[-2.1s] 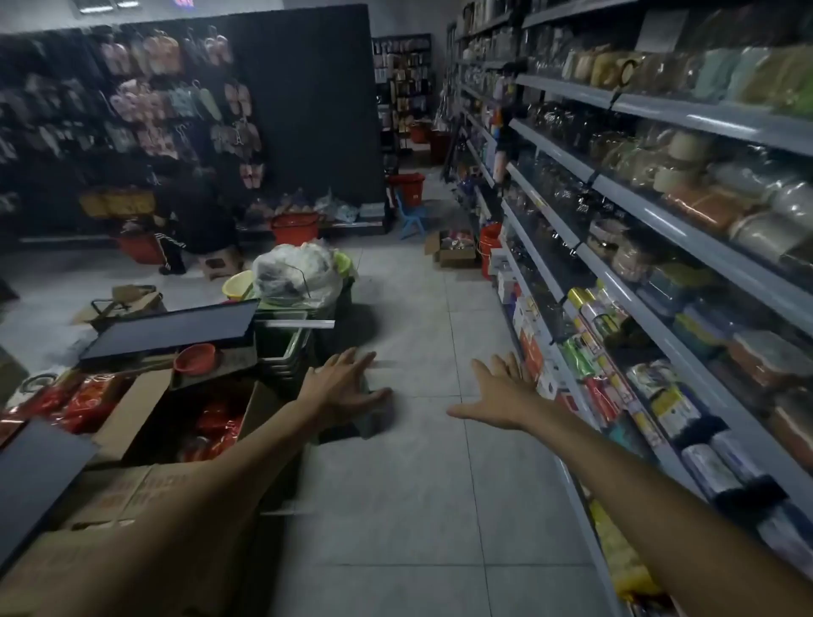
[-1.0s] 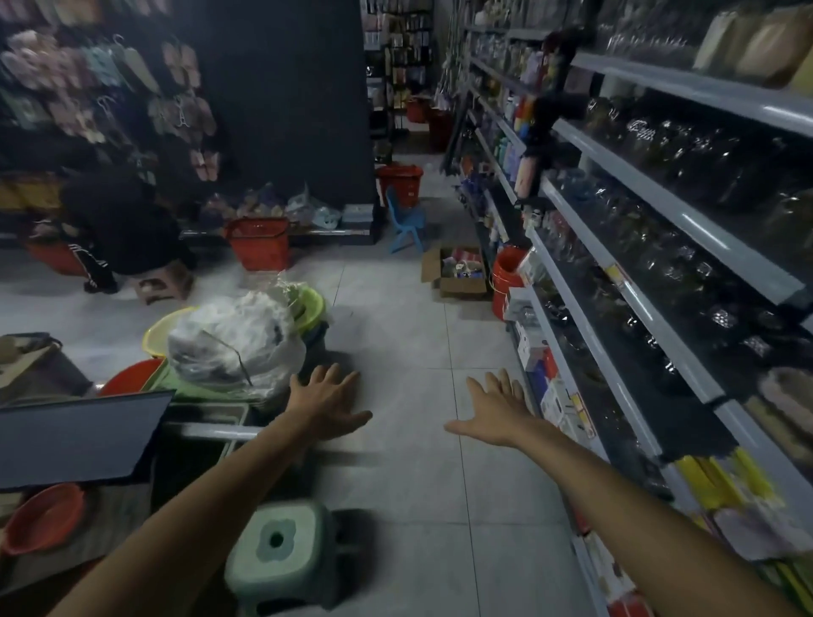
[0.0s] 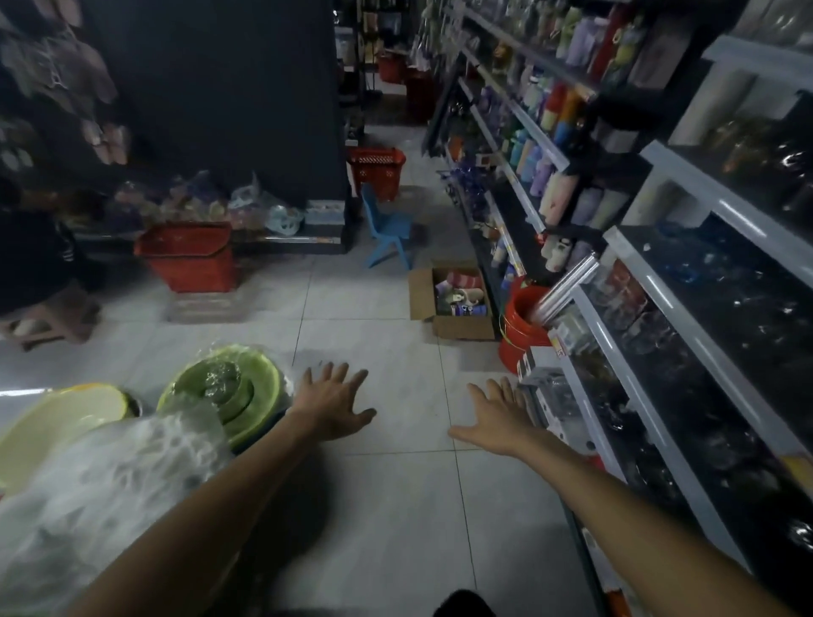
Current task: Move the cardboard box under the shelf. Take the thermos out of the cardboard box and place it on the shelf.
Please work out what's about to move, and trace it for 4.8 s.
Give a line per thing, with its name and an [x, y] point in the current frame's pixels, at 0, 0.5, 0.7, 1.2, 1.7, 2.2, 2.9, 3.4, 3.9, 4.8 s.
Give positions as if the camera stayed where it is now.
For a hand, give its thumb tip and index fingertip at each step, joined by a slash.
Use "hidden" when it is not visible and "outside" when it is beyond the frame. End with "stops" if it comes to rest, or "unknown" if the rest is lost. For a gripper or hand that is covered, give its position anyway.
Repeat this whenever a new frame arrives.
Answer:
left hand: [375, 408]/[364, 364] [387, 279]/[383, 256] [390, 243]/[386, 225] [372, 195]/[373, 180] [391, 174]/[396, 167] [407, 159]/[419, 156] [437, 158]/[453, 165] [455, 161]/[471, 170] [464, 192]/[474, 203] [451, 251]/[459, 261]
right hand: [449, 426]/[473, 381] [439, 288]/[460, 271] [430, 253]/[448, 238] [407, 205]/[425, 201] [414, 185]/[434, 186] [424, 166]/[444, 176] [437, 168]/[449, 193] [450, 176]/[456, 196] [451, 196]/[447, 211] [450, 261]/[460, 270]

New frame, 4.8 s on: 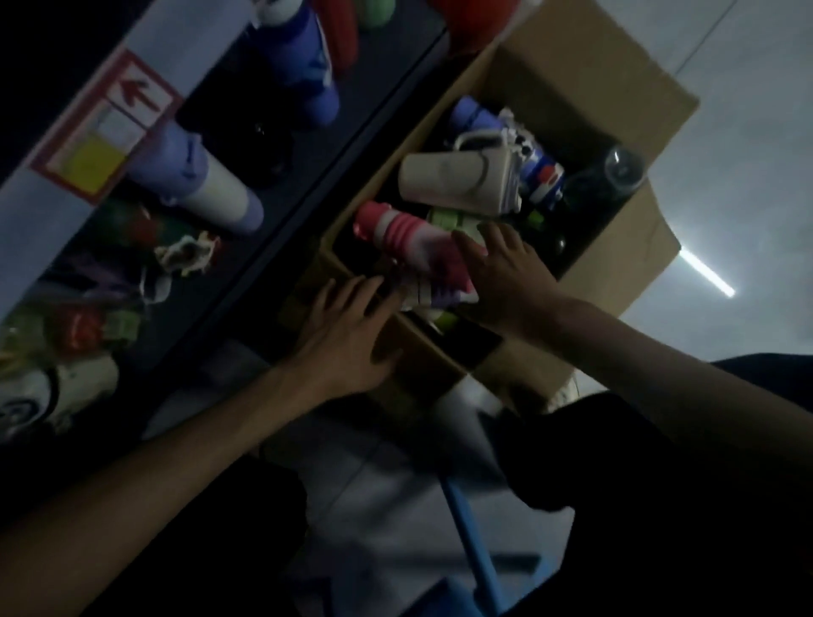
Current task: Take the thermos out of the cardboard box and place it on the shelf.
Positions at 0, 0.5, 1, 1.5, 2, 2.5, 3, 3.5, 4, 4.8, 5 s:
pink and white HELLO thermos: [417, 244] [413, 247] [416, 259] [220, 323] outside outside [262, 390] [466, 291] [476, 306] [481, 300] [496, 301]
left hand: [393, 356]/[396, 290] [342, 345]/[328, 282] [330, 368]/[316, 327] [196, 404]/[255, 403] outside/[43, 455] outside [258, 424]/[237, 386] [387, 342]/[386, 312] [489, 221]/[503, 156] [477, 219]/[482, 158] [512, 232]/[504, 155]
right hand: [455, 304]/[461, 229] [429, 291]/[456, 252] [451, 325]/[462, 308] [321, 465]/[294, 395] [67, 606]/[85, 591] [165, 474]/[145, 412] [277, 463]/[278, 386] [474, 322]/[491, 297] [506, 322]/[499, 262] [501, 344]/[504, 281] [506, 324]/[510, 261]

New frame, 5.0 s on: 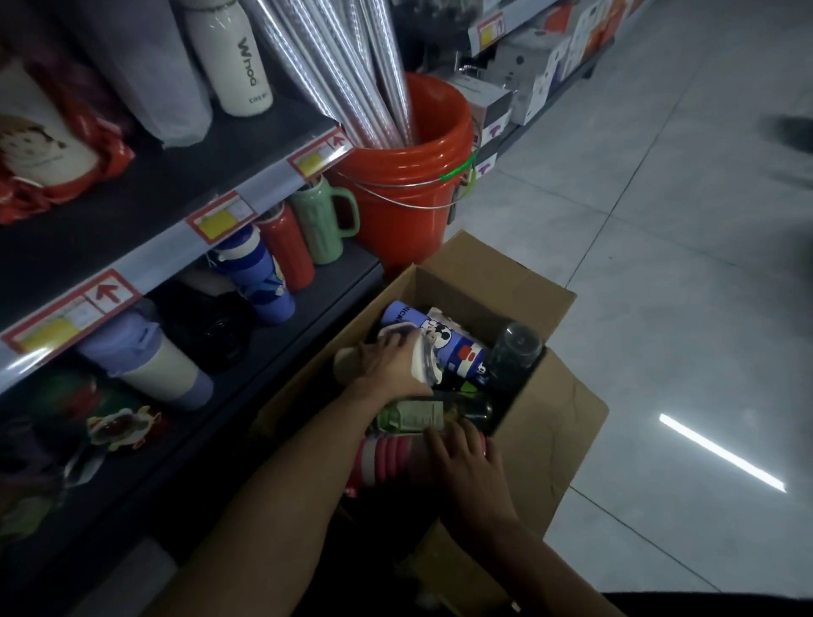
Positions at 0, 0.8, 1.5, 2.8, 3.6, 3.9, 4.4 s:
pink and white HELLO thermos: [413, 459] [373, 503] stops
cream tumbler with handle: [391, 361] [206, 412] outside outside outside outside outside
left hand: [434, 396]/[421, 334] [165, 346]/[171, 323] outside outside outside outside outside
right hand: [434, 490]/[428, 420] [293, 413]/[302, 361] outside outside outside outside outside

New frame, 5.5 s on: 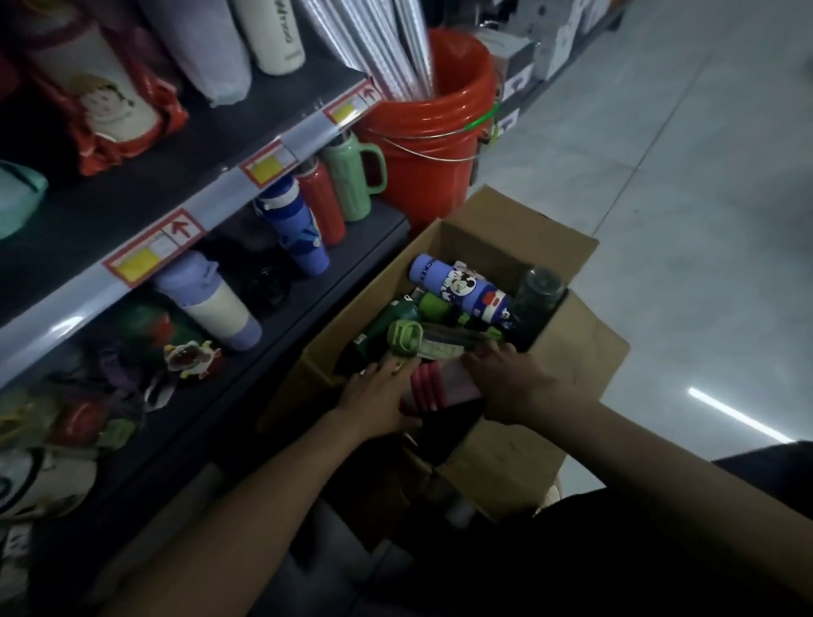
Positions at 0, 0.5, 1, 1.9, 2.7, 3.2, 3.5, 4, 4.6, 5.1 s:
pink and white HELLO thermos: [442, 384] [434, 384] [280, 346] [82, 370] outside outside outside outside outside outside
left hand: [420, 424]/[415, 356] [406, 418]/[400, 366] [255, 342]/[241, 274] [33, 330]/[102, 320] outside outside outside outside outside outside
right hand: [483, 401]/[466, 356] [471, 396]/[453, 346] [324, 387]/[345, 333] [141, 356]/[99, 365] outside outside outside outside outside outside

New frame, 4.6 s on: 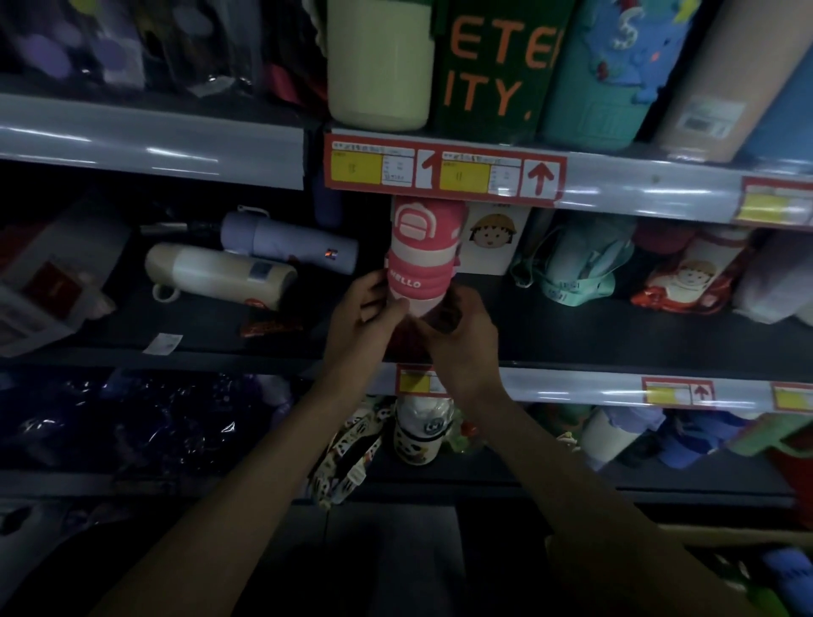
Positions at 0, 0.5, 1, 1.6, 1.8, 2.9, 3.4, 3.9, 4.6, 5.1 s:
purple and white HELLO thermos: outside outside outside outside outside outside outside [758, 563] [736, 523] [700, 450]
left hand: [404, 300]/[391, 272] [408, 351]/[399, 305] [608, 480]/[590, 399] outside/[734, 589] outside outside outside [724, 445]/[738, 455] [792, 560]/[698, 471] [747, 491]/[673, 413]
right hand: [408, 308]/[439, 286] [451, 346]/[474, 299] [630, 486]/[653, 400] outside outside outside outside outside/[758, 559] [780, 606]/[740, 516] [686, 560]/[686, 478]

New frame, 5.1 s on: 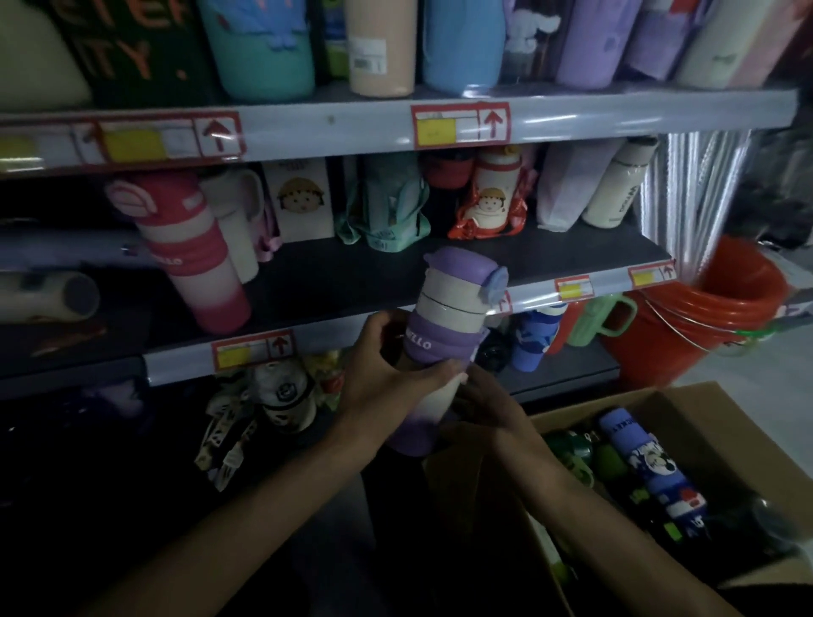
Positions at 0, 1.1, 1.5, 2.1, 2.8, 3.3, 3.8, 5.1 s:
purple and white HELLO thermos: [440, 346] [321, 223] [298, 215] [298, 208] [301, 214] [301, 214] hidden hidden
left hand: [460, 368]/[419, 322] [304, 274]/[293, 239] [300, 265]/[289, 239] [297, 268]/[284, 240] [350, 300]/[342, 258] [516, 407]/[505, 357] [567, 496]/[563, 448] [653, 486]/[683, 466]
right hand: [444, 436]/[439, 372] [304, 284]/[324, 267] unknown

